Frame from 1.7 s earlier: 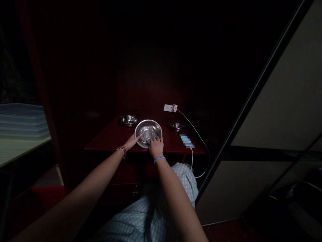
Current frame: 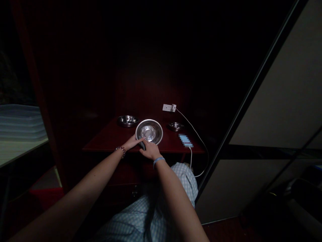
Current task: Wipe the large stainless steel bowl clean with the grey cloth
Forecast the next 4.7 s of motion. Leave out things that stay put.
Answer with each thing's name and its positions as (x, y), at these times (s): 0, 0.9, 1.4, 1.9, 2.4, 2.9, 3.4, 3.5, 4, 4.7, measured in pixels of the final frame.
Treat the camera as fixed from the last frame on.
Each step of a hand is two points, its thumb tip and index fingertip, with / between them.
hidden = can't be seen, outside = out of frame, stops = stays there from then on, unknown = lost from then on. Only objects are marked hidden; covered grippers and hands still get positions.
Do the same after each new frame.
grey cloth: (142, 145) (142, 144) (142, 142) (154, 138) (150, 141) (143, 141) (142, 144) (141, 145) (140, 142) (151, 137)
left hand: (145, 137)/(144, 133) (144, 135)/(143, 133) (143, 135)/(143, 133) (143, 136)/(143, 134) (142, 136)/(142, 133) (140, 136)/(138, 127) (143, 136)/(140, 128) stops
right hand: (140, 149)/(142, 139) (140, 146)/(141, 139) (142, 147)/(143, 141) (153, 142)/(151, 136) (146, 144)/(149, 140) (141, 146)/(143, 140) (137, 150)/(142, 139) (136, 149)/(141, 139) (138, 147)/(140, 139) (148, 144)/(150, 137)

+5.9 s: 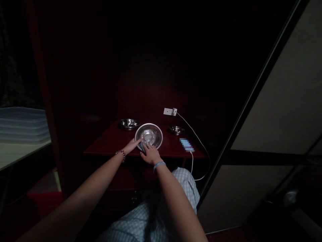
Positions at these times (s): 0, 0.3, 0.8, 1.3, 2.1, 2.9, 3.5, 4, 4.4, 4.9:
grey cloth: (143, 146) (142, 148) (143, 148) (142, 147) (151, 143) (142, 147) stops
right hand: (140, 152)/(143, 144) (138, 154)/(142, 144) (137, 155)/(142, 143) (140, 150)/(142, 144) (149, 148)/(150, 143) (140, 153)/(142, 144) (140, 153)/(142, 143) (140, 153)/(143, 141) (140, 153)/(141, 143) (140, 153)/(141, 145)

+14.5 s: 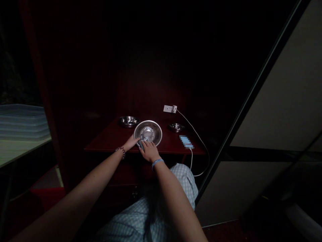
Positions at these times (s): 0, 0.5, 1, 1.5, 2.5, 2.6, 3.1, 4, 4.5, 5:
grey cloth: (142, 142) (142, 143) (142, 142) (142, 142) (150, 140) (148, 141) (141, 146) (150, 140) (147, 141) (142, 143)
right hand: (139, 147)/(141, 141) (139, 147)/(141, 141) (139, 148)/(141, 141) (139, 148)/(141, 141) (146, 145)/(148, 142) (144, 145)/(146, 143) (136, 152)/(140, 139) (147, 147)/(149, 141) (144, 147)/(146, 144) (139, 149)/(142, 140)

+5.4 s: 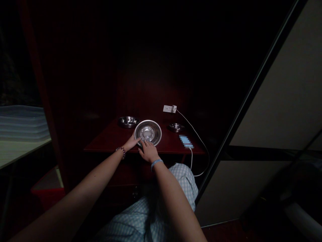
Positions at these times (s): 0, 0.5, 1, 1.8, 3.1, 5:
grey cloth: (142, 143) (151, 139) (153, 138) (155, 134) (143, 142) (157, 140)
left hand: (142, 137)/(140, 128) (142, 137)/(141, 128) (141, 137)/(141, 130) (141, 138)/(141, 135) (143, 134)/(143, 134) (132, 126)/(141, 128)
right hand: (139, 148)/(141, 140) (144, 144)/(149, 141) (147, 143)/(152, 137) (147, 142)/(153, 135) (138, 145)/(139, 138) (156, 130)/(154, 131)

